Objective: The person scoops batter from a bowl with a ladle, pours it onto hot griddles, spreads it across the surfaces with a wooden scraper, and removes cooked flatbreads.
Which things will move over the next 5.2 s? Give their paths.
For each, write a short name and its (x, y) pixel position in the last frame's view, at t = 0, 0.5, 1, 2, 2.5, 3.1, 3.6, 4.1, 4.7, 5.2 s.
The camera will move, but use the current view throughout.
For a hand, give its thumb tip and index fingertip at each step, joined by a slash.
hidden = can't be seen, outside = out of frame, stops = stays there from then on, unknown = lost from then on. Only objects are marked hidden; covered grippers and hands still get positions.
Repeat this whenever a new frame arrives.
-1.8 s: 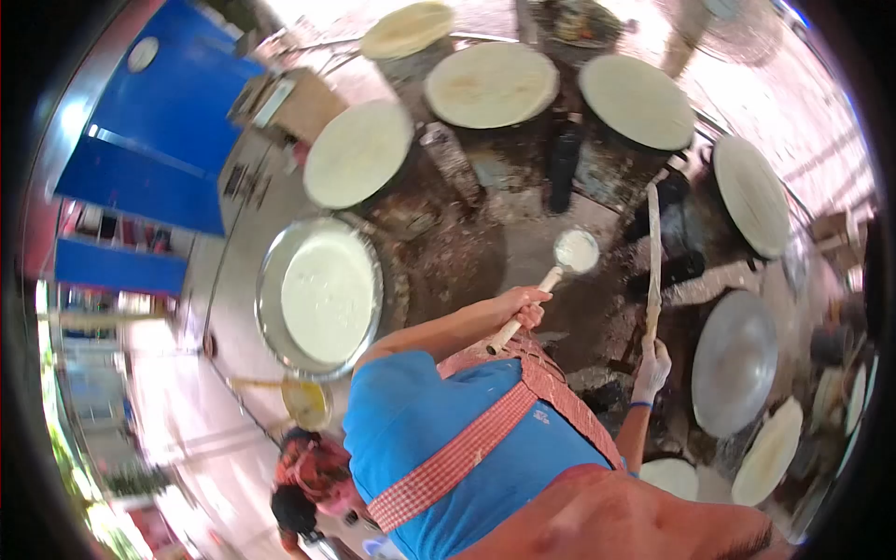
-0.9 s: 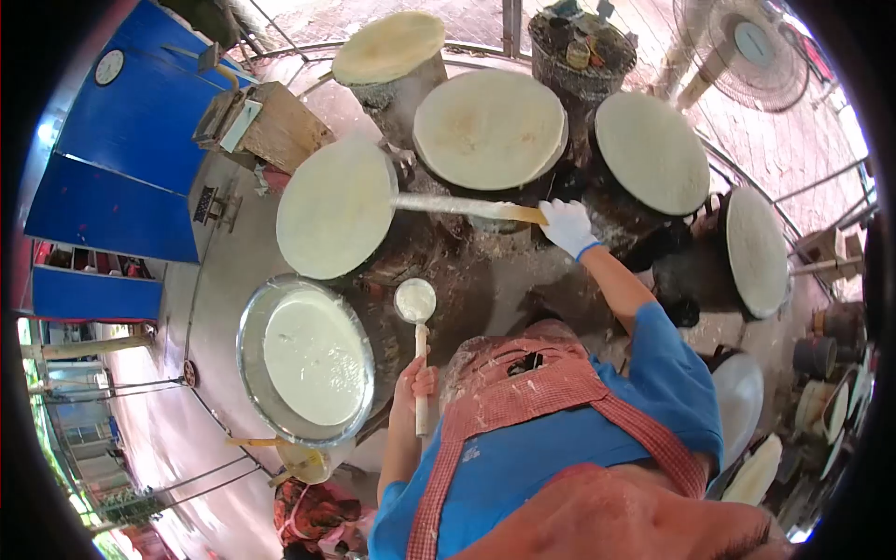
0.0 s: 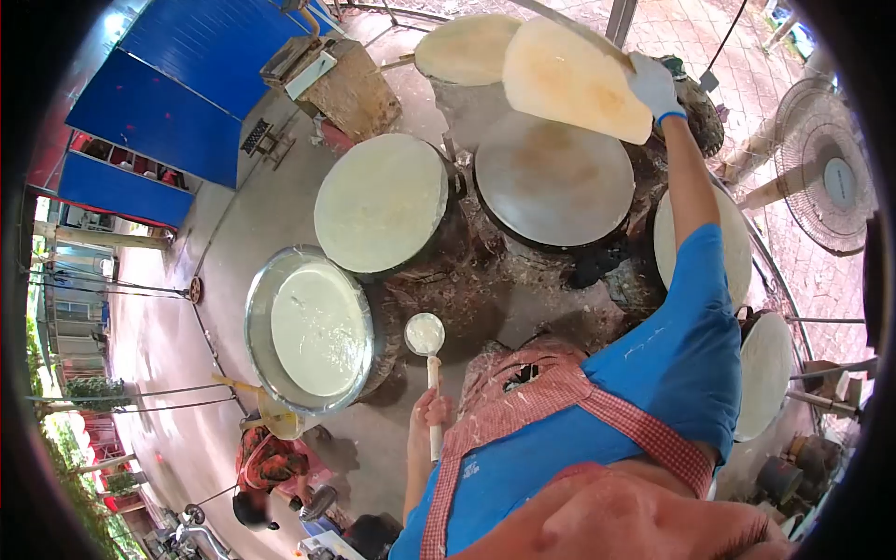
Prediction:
metal ladle with wooden handle: (431, 368) (397, 348) (403, 319) (326, 366) (336, 382) (106, 410) (236, 381) (290, 353) (534, 164) (532, 110)
long wooden scraper: (571, 25) (553, 48) (541, 63) (340, 191) (349, 350) (147, 295) (282, 344) (368, 334) (634, 214) (599, 178)
round thin flatbread: (574, 84) (512, 31) (490, 37) (478, 50) stops
left hand: (428, 391)/(438, 379) (402, 369)/(404, 357) (407, 338)/(411, 325) (343, 382)/(338, 371) (337, 379)/(338, 387) (123, 416)/(116, 404) (251, 399)/(247, 386) (296, 370)/(295, 369) (542, 194)/(534, 181) (528, 142)/(526, 111)
right hand: (626, 68)/(629, 63) outside (535, 51)/(539, 56) (387, 170)/(393, 167) (374, 342)/(384, 325) (201, 311)/(205, 295) (335, 364)/(345, 348) (429, 372)/(442, 363) (651, 294)/(660, 280) (613, 229)/(617, 226)

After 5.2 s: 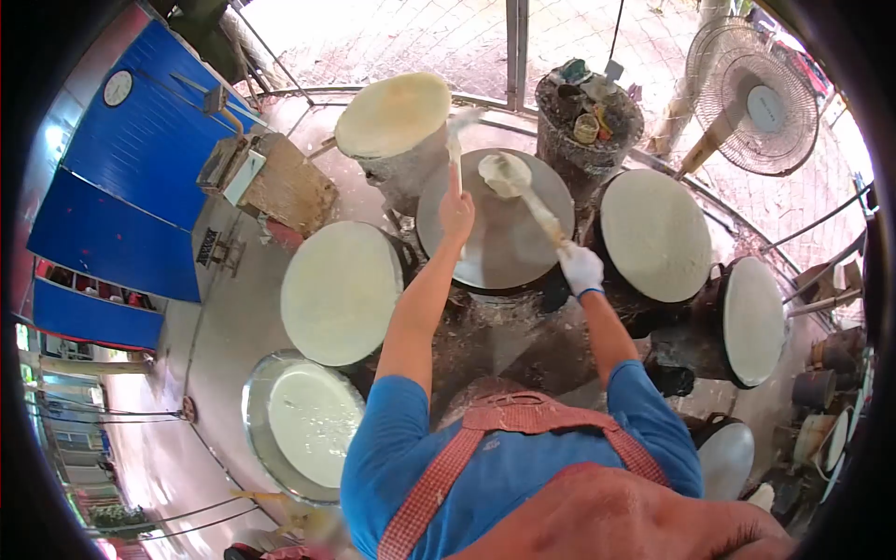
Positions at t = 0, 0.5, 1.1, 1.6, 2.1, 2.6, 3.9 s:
metal ladle with wooden handle: (455, 165) (413, 297) (406, 313) (421, 369) (425, 399) (427, 422) (392, 449)
long wooden scraper: (536, 207) (536, 210) (537, 206) (489, 199) (498, 228) (508, 245) (489, 308)
left hand: (461, 198)/(450, 168) (416, 331)/(405, 301) (419, 351)/(399, 322) (442, 399)/(419, 380) (448, 422)/(427, 405) (453, 440)/(428, 426) (397, 473)/(396, 475)
right hand: (564, 250)/(567, 246) (536, 247)/(537, 242) (561, 230)/(557, 228) (549, 223)/(543, 223) (555, 227)/(548, 230) (563, 223)/(559, 226) (516, 339)/(522, 334)

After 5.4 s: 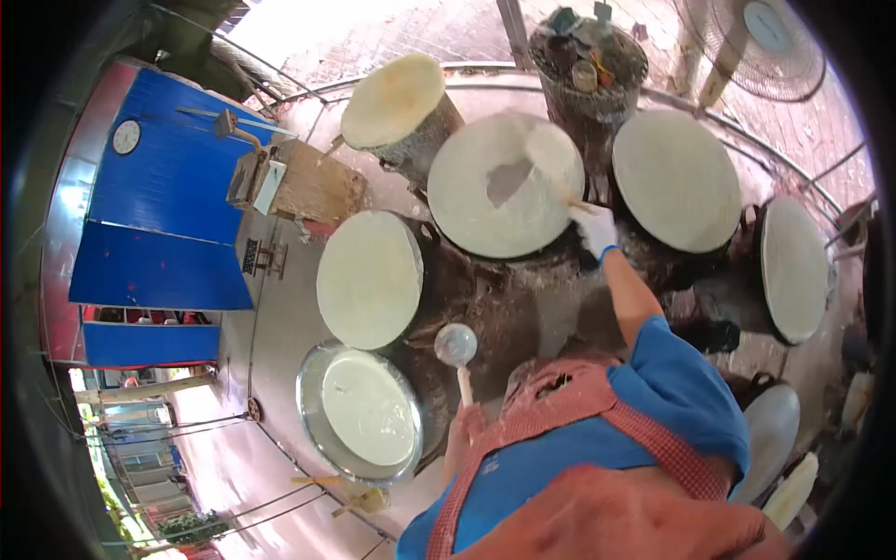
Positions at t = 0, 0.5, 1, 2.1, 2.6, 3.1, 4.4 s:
metal ladle with wooden handle: (463, 381) (438, 386) (428, 319) (399, 415) (401, 446) (250, 495) (722, 472)
long wooden scraper: (554, 179) (522, 223) (568, 180) (415, 319) (387, 428) (290, 436) (695, 527)
left hand: (471, 404)/(468, 413) (445, 400)/(441, 414) (433, 330)/(431, 346) (405, 429)/(407, 414) (406, 447)/(405, 447) (254, 499)/(254, 492) (712, 473)/(711, 475)
right hand: (572, 208)/(568, 213) (560, 273)/(562, 266) (595, 216)/(600, 210) (492, 335)/(492, 318) (402, 423)/(410, 411) (339, 451)/(331, 436) outside

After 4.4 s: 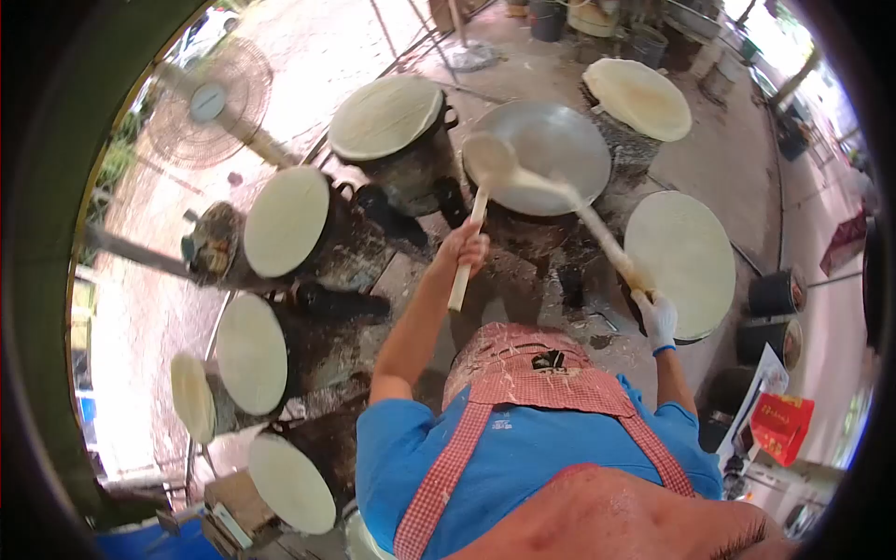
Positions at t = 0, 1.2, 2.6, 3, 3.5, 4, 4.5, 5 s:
metal ladle with wooden handle: (479, 210) (437, 182) (407, 242) (400, 246) (390, 270) (384, 286) (372, 276) (356, 283)
long wooden scraper: (591, 224) (571, 160) (559, 115) (547, 119) (505, 137) (512, 166) (505, 222) (496, 218)
left hand: (474, 223)/(485, 223) (429, 208)/(429, 179) (418, 265)/(410, 248) (414, 266)/(404, 252) (402, 285)/(393, 278) (389, 293)/(385, 301) (370, 294)/(370, 284) (347, 306)/(338, 321)
right hand: (634, 299)/(641, 295) (565, 193)/(565, 195) (589, 147)/(588, 151) (580, 145)/(581, 155) (570, 158)/(567, 157) (575, 167)/(570, 167) (514, 270)/(518, 266) (502, 259)/(508, 258)

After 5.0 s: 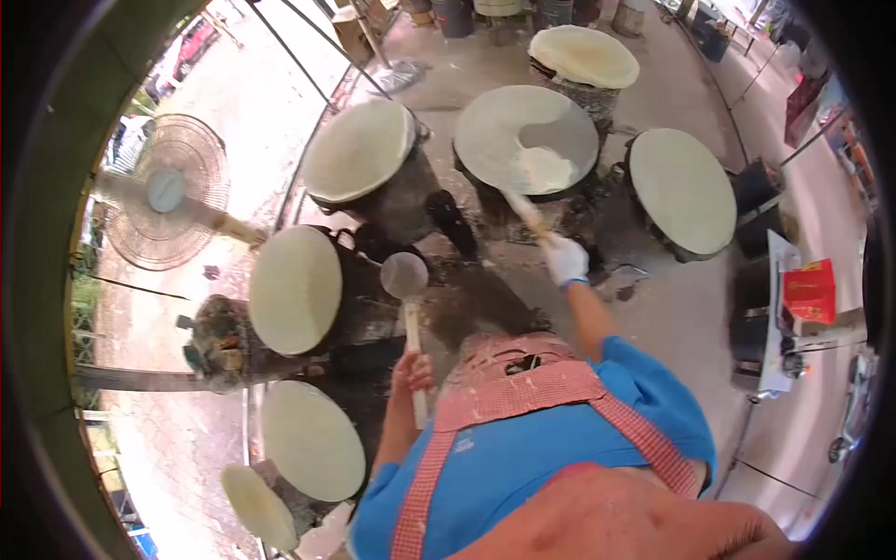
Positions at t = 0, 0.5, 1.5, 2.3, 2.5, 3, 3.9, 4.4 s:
metal ladle with wooden handle: (412, 322) (427, 313) (460, 294) (432, 282) (444, 223) (493, 188) (408, 295) (369, 294)
long wooden scraper: (522, 207) (579, 164) (569, 143) (562, 151) (573, 161) (558, 188) (361, 198) (290, 167)
left hand: (412, 350)/(409, 368) (427, 342)/(423, 358) (463, 311)/(457, 325) (433, 289)/(424, 304) (447, 233)/(439, 245) (502, 190)/(502, 200) (410, 297)/(413, 303) (371, 302)/(373, 304)
right hand: (544, 243)/(546, 241) (597, 207)/(598, 205) (587, 170)/(584, 170) (595, 174)/(600, 174) (606, 193)/(611, 191) (587, 236)/(591, 229) (422, 189)/(424, 177) (334, 133)/(337, 129)

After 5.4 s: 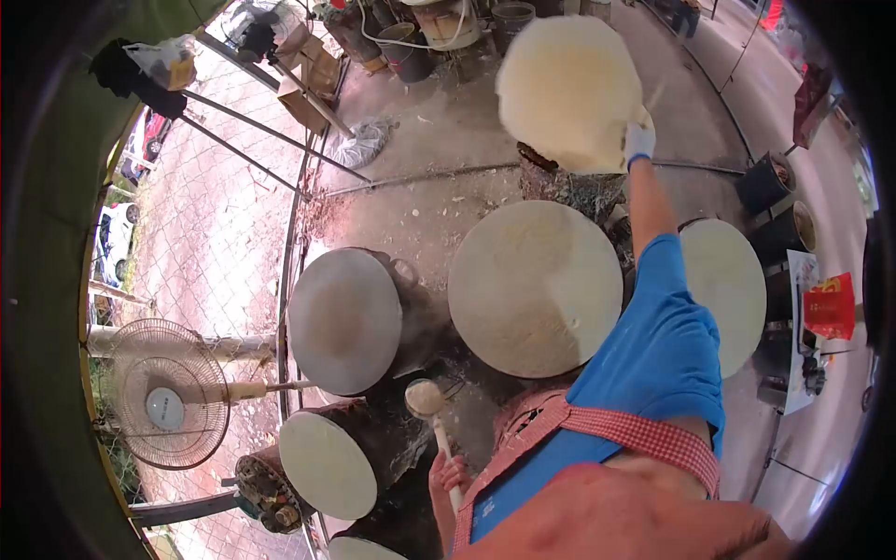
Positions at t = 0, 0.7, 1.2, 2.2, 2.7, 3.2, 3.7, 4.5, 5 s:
metal ladle with wooden handle: (440, 434) (426, 452) (407, 520) outside outside outside outside outside outside
long wooden scraper: (650, 101) (519, 166) (323, 404) outside outside outside outside outside outside
round thin flatbread: (567, 88) (572, 126) (572, 126) hidden hidden hidden hidden hidden hidden
left hand: (440, 451)/(449, 446) (431, 468)/(435, 454) (417, 527)/(415, 520) outside outside outside outside outside outside
right hand: (626, 122)/(625, 120) (522, 193)/(523, 199) (327, 400)/(338, 406) outside outside outside outside outside outside

